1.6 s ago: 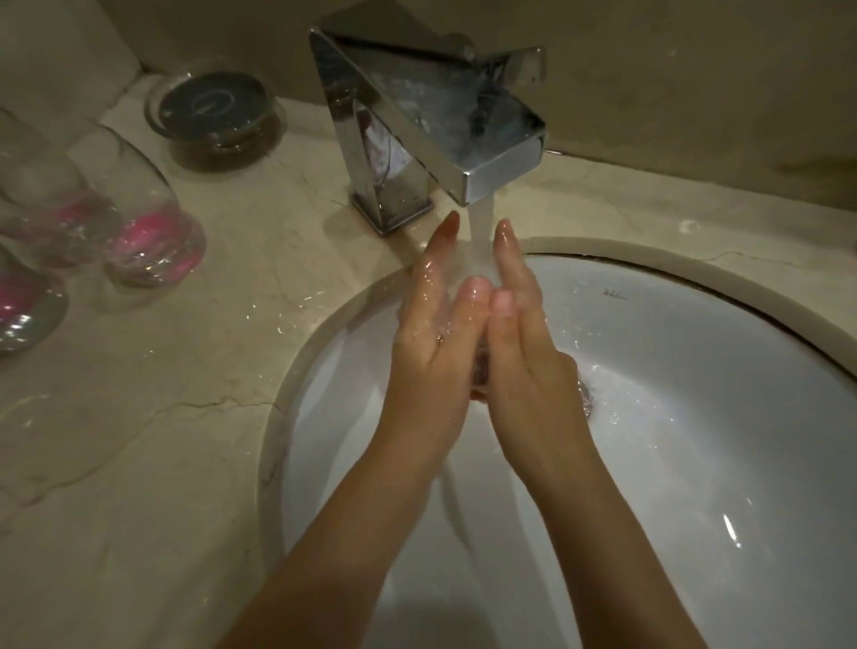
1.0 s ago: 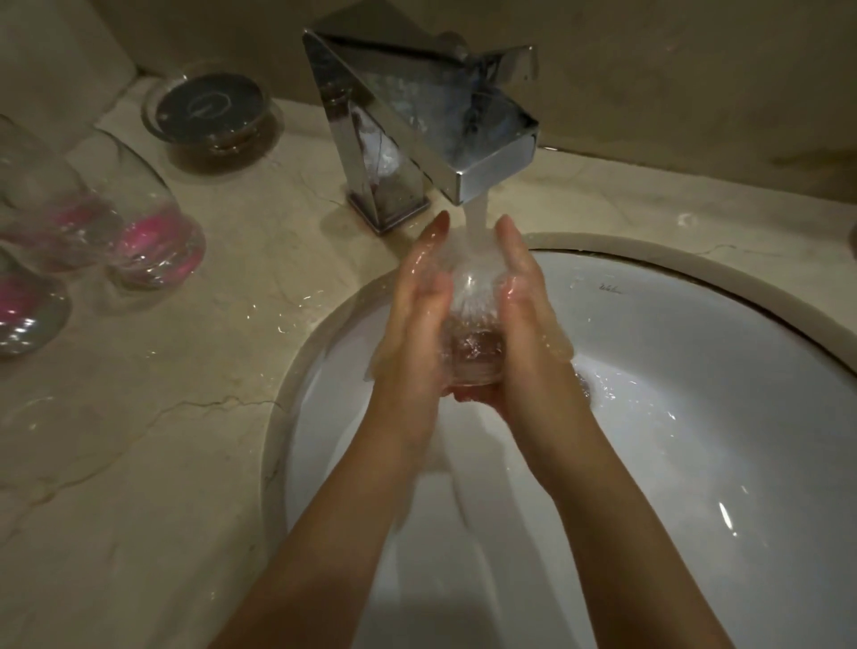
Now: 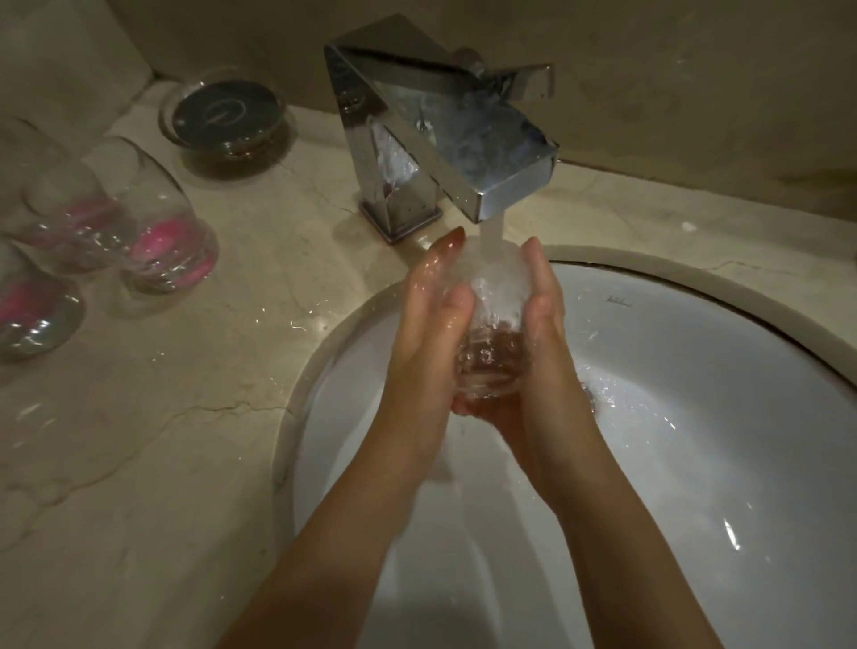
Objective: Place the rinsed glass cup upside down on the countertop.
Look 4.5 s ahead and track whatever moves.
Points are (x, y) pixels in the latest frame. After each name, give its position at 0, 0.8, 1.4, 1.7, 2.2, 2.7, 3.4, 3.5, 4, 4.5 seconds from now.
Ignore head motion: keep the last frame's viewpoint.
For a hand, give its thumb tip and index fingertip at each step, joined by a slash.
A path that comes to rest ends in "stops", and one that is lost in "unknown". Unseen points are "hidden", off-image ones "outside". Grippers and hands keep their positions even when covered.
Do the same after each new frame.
clear glass cup: (489, 318) (497, 319) (494, 318) (494, 323) (491, 319) (492, 320) (501, 343) (498, 337) (479, 337) (464, 361)
left hand: (487, 281)/(479, 231) (478, 282)/(489, 229) (499, 290)/(501, 217) (479, 289)/(477, 230) (513, 295)/(485, 230) (507, 297)/(485, 232) (558, 384)/(488, 290) (558, 386)/(481, 283) (541, 384)/(454, 272) (519, 414)/(443, 296)
right hand: (534, 276)/(515, 216) (545, 276)/(516, 228) (534, 277)/(536, 203) (542, 279)/(530, 223) (546, 279)/(536, 214) (548, 288)/(545, 219) (547, 350)/(531, 315) (544, 348)/(530, 305) (590, 251)/(567, 219) (570, 38)/(567, 52)

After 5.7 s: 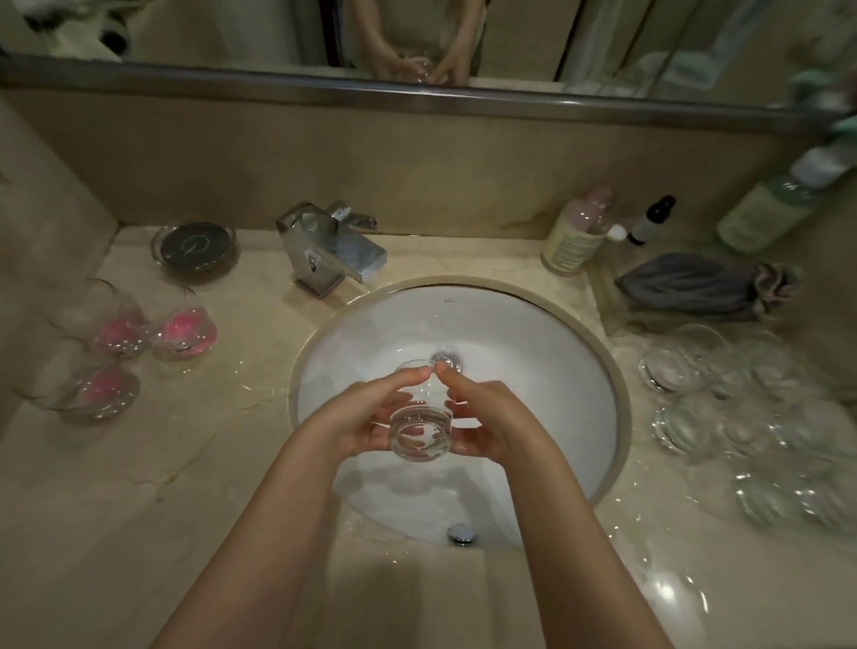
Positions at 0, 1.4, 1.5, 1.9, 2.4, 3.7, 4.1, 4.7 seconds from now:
clear glass cup: (420, 415) (669, 472) (680, 478) (702, 489) (696, 480) (700, 470) (700, 470) hidden
left hand: (433, 372)/(424, 393) (709, 545)/(716, 445) (725, 552)/(735, 453) (755, 561)/(751, 464) (728, 539)/(736, 452) (628, 499)/(619, 438) (319, 482)/(308, 424) (59, 420)/(5, 364)
right hand: (433, 364)/(440, 400) (703, 527)/(736, 478) (714, 522)/(741, 473) (752, 531)/(775, 486) (747, 523)/(775, 484) (689, 532)/(692, 477) (363, 471)/(372, 419) (80, 401)/(101, 355)

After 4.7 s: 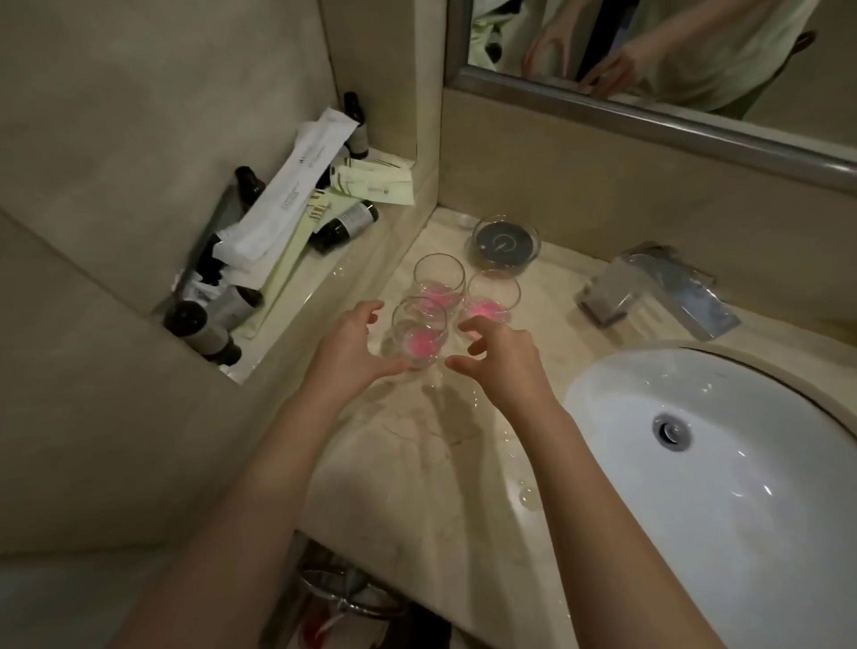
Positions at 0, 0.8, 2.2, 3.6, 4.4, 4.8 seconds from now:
clear glass cup: (420, 333) (448, 362) (681, 376) (675, 370) (681, 374) (691, 376)
left hand: (417, 366)/(384, 304) (471, 398)/(436, 328) (704, 404)/(668, 342) (698, 393)/(664, 336) (696, 384)/(701, 372) (693, 380)/(701, 373)
right hand: (446, 360)/(457, 325) (462, 376)/(468, 338) (726, 318)/(718, 307) (707, 366)/(669, 362) (712, 356)/(678, 354) (702, 386)/(694, 358)

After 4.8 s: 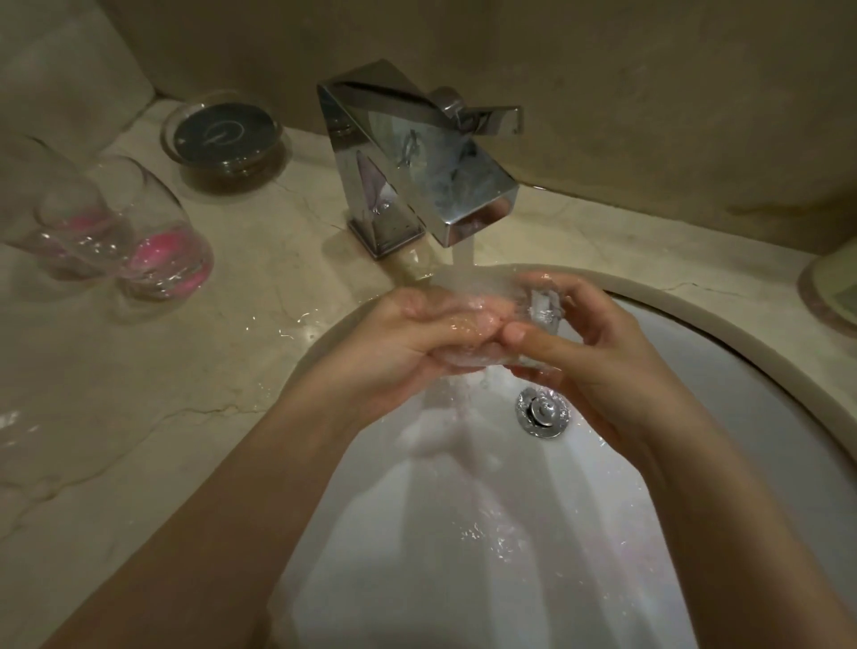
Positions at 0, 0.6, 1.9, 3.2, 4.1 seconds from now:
clear glass cup: (495, 318) (477, 322) (476, 327) (459, 327) (454, 339)
left hand: (488, 326)/(515, 312) (478, 320)/(491, 314) (492, 329)/(507, 321) (463, 279)/(444, 222) (468, 306)/(464, 246)
right hand: (500, 334)/(507, 286) (502, 295)/(477, 310) (492, 312)/(479, 302) (477, 313)/(497, 247) (477, 311)/(489, 257)

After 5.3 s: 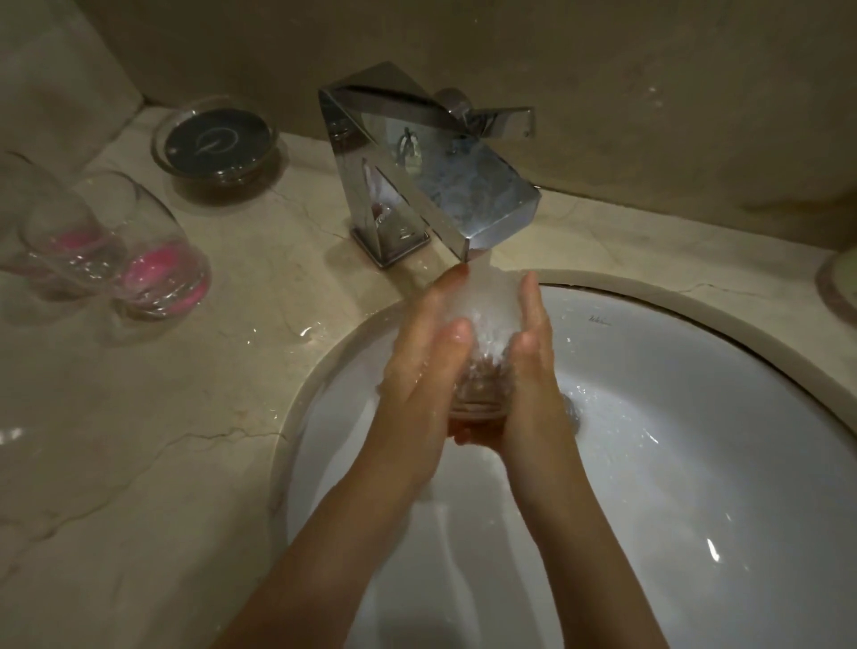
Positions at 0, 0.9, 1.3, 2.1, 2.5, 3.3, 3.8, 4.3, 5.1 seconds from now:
clear glass cup: (482, 345) (481, 353) (464, 364) (447, 393) (460, 410) (606, 593) outside hidden hidden
chrome faucet handle: (502, 123) (502, 123) (502, 123) (498, 121) (485, 127) stops
left hand: (489, 316)/(501, 258) (482, 316)/(498, 267) (488, 351)/(462, 299) (484, 384)/(442, 308) (490, 401)/(452, 318) (647, 524)/(631, 527) unknown
right hand: (519, 310)/(522, 249) (519, 318)/(513, 248) (509, 331)/(522, 261) (542, 93)/(508, 129) (574, 132)/(533, 134) (627, 489)/(620, 520) outside unknown

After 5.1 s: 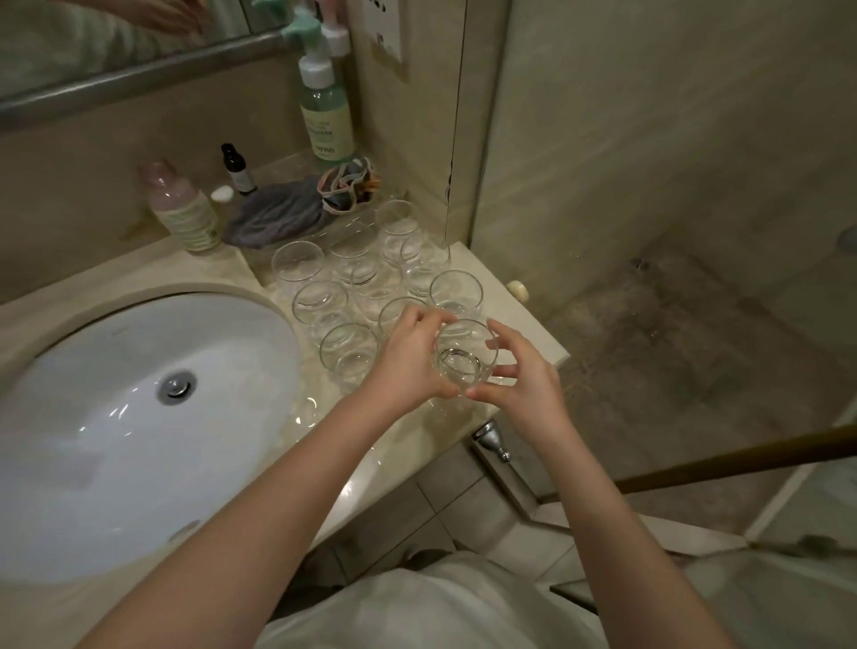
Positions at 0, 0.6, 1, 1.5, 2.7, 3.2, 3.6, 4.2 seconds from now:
clear glass cup: (465, 355) (465, 355) (465, 352) (437, 370) hidden hidden hidden hidden
left hand: (460, 395)/(454, 322) (467, 384)/(453, 313) (463, 385)/(448, 316) (343, 362)/(335, 308) outside outside outside outside
right hand: (463, 396)/(481, 320) (464, 393)/(478, 325) (465, 388)/(476, 323) (385, 357)/(380, 300) outside outside outside outside

